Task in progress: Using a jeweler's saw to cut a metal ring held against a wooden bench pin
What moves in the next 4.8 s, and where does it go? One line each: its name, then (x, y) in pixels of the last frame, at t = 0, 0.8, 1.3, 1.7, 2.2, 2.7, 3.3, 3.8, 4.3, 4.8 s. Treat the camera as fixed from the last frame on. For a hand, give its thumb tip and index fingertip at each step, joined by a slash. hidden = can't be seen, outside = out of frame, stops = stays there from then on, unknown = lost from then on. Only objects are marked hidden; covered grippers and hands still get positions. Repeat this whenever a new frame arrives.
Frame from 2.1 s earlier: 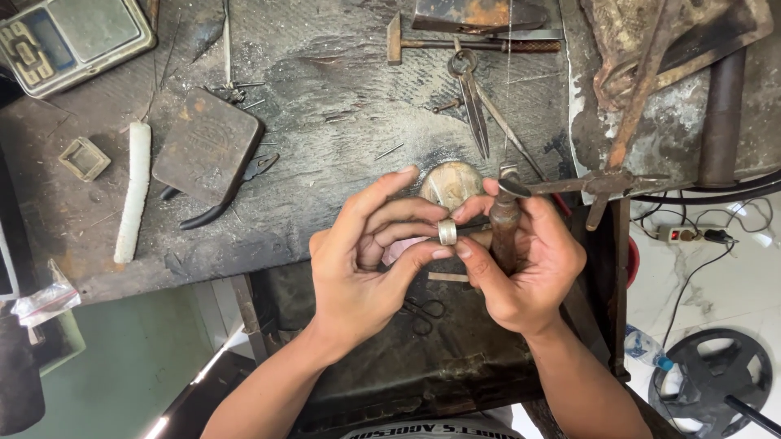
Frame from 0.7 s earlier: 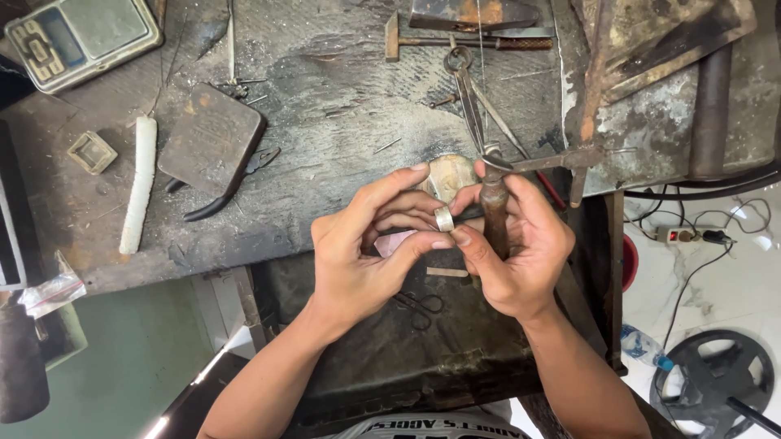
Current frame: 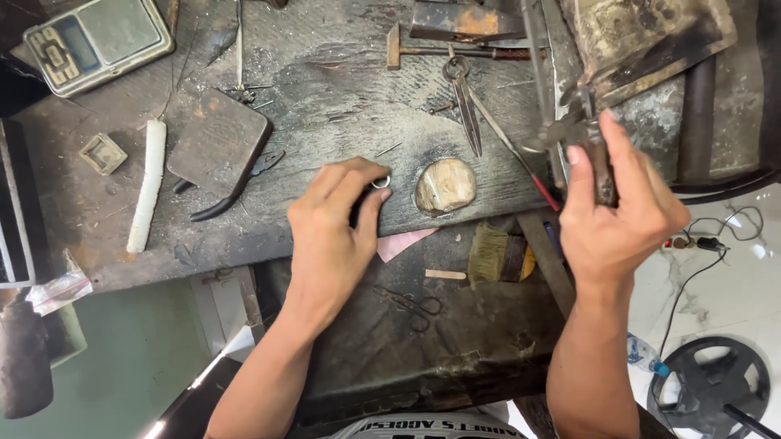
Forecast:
jeweler's saw: (545, 104) (491, 47) (504, 77) stops
flat dark metal tin: (218, 141) (227, 139) (328, 182) (371, 199) (373, 201) (376, 202) (320, 181) (222, 151) stops
metal spring dividers: (465, 104) (457, 85) (451, 130) (436, 183) (439, 180) (436, 181) (462, 163) (505, 144) (508, 136) (527, 142)
left hand: (384, 185)/(383, 171) (270, 169)/(151, 115) (349, 223)/(264, 169) (387, 240)/(308, 196) (387, 242)/(309, 195) (388, 242)/(311, 194) (336, 209)/(254, 159) (138, 251)/(88, 239) (258, 279)/(260, 278) (273, 303)/(275, 298)
right hand: (581, 142)/(608, 118) (450, 123)/(478, 87) (442, 136)/(449, 131) (407, 203)/(432, 190) (414, 200)/(437, 185) (411, 198)/(435, 188) (444, 181)/(463, 162) (496, 152)/(507, 128) (489, 156)/(505, 126) (504, 159)/(524, 129)

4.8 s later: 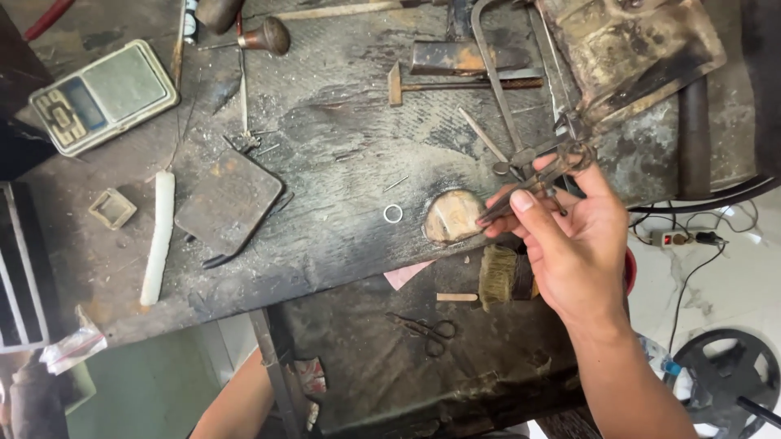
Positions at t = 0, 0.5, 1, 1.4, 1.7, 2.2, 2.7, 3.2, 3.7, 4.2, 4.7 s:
silver ring: (393, 213) (393, 213) (471, 174) (477, 180) (479, 184) (479, 185) (479, 184) (479, 182) (474, 185) (467, 181) (466, 176)
metal spring dividers: (539, 183) (526, 174) (550, 162) (559, 157) (560, 163) (557, 168) (556, 168) (605, 130) (358, 108) stops
left hand: (279, 331)/(280, 325) (260, 391)/(242, 382) (489, 185)/(492, 172) (490, 187)/(493, 171) (488, 190)/(486, 176) (487, 190)/(485, 176) (487, 192)/(484, 178) (487, 194)/(482, 176) (479, 198)/(481, 180) (475, 201)/(468, 175) (478, 200)/(472, 167)
right hand: (517, 200)/(535, 169) (499, 201)/(511, 183) (528, 181)/(545, 167) (534, 162)/(541, 156) (532, 166)/(540, 166) (524, 167)/(525, 172) (523, 167)/(525, 173) (564, 137)/(561, 131) (378, 103)/(358, 35) (582, 172)/(602, 150) (614, 190)/(622, 167)

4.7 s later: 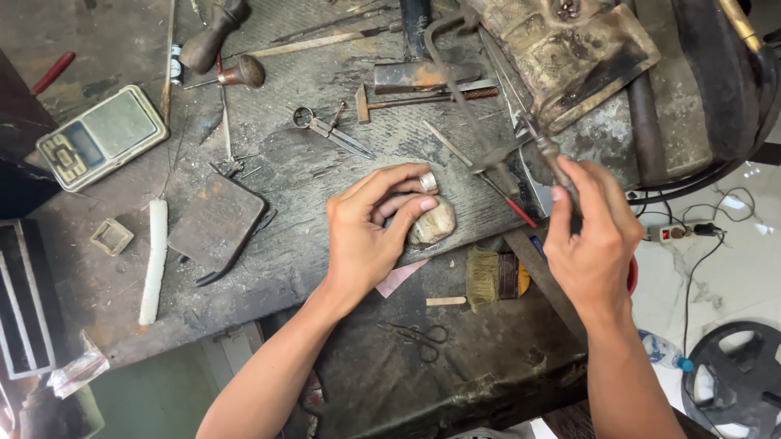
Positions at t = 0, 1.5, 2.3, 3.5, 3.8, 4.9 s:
silver ring: (428, 183) (371, 196) hidden (429, 219) stops
jeweler's saw: (464, 110) (444, 231) (471, 245) (483, 224) (479, 225) (484, 238)
white wax stick: (156, 262) (198, 254) (272, 211) (282, 220) stops
left hand: (435, 202)/(426, 173) (208, 314)/(188, 298) (330, 236)/(327, 207) (439, 227)/(429, 213) (435, 224)/(428, 216) (424, 219)/(428, 215)
right hand: (563, 184)/(566, 162) (444, 354)/(440, 311) (469, 341)/(477, 311) (483, 307)/(480, 286) (482, 311)/(480, 289) (483, 328)/(480, 305)

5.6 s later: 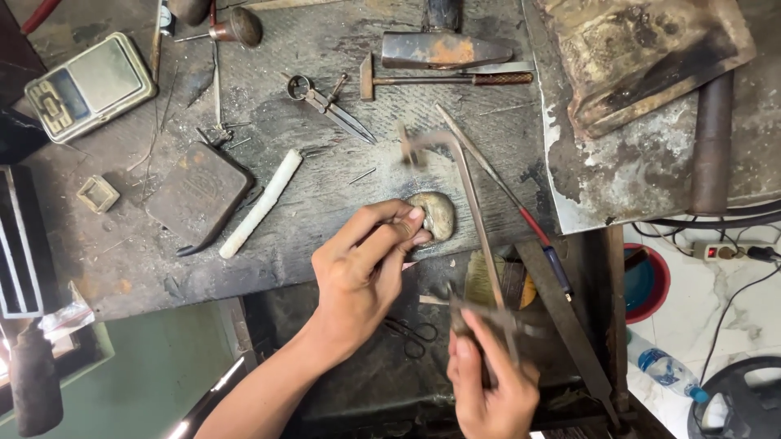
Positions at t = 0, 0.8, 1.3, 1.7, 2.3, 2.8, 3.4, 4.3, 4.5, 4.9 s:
jeweler's saw: (483, 241) (483, 213) (482, 221) (484, 227) (485, 229) (494, 219) (493, 236) (495, 266) (485, 231) (491, 252)
right hand: (462, 345)/(466, 316) (456, 315)/(459, 285) (461, 324)/(464, 296) (469, 336)/(471, 311) (472, 340)/(473, 310) (477, 334)/(478, 300) (473, 350)/(477, 316) (476, 368)/(477, 342) (464, 342)/(467, 314) (462, 358)/(466, 329)

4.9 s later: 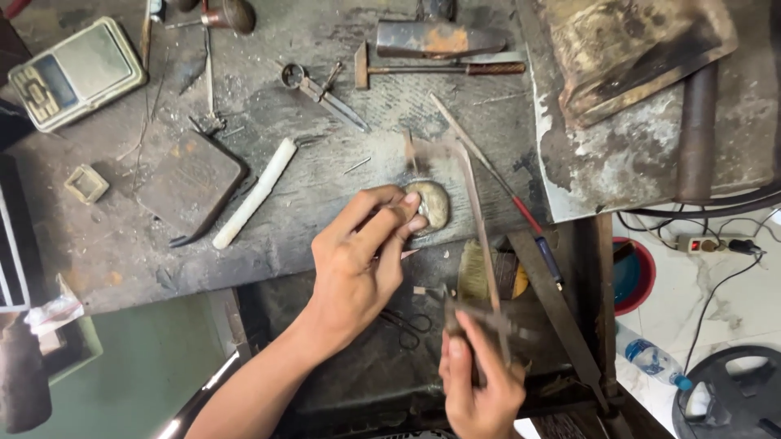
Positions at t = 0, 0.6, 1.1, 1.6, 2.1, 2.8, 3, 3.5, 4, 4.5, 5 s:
jeweler's saw: (483, 241) (486, 245) (476, 235) (481, 251) (477, 243) (480, 248) (481, 257) (477, 236) (481, 258) (483, 262) (489, 261)

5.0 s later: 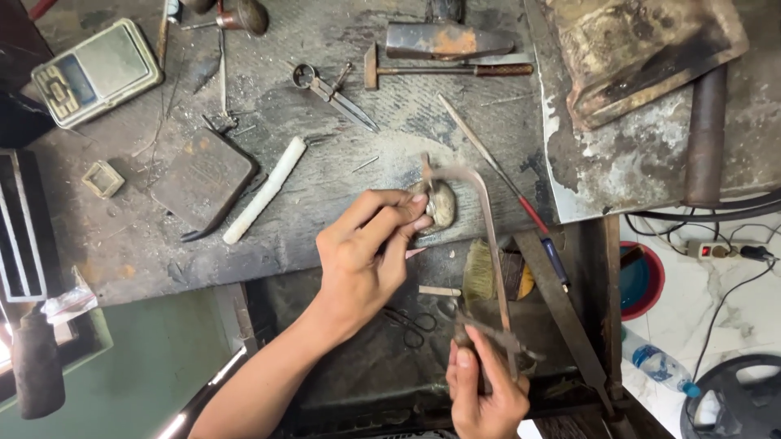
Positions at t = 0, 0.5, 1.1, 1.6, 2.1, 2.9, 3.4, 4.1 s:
jeweler's saw: (495, 260) (488, 240) (483, 223) (487, 251) (490, 253) (482, 228) (485, 261) (485, 258)
right hand: (463, 352)/(468, 331) (461, 339)/(465, 312) (458, 320)/(461, 296) (454, 343)/(461, 320) (466, 349)/(470, 326) (458, 326)/(459, 302) (459, 353)/(466, 328) (458, 346)/(465, 323)

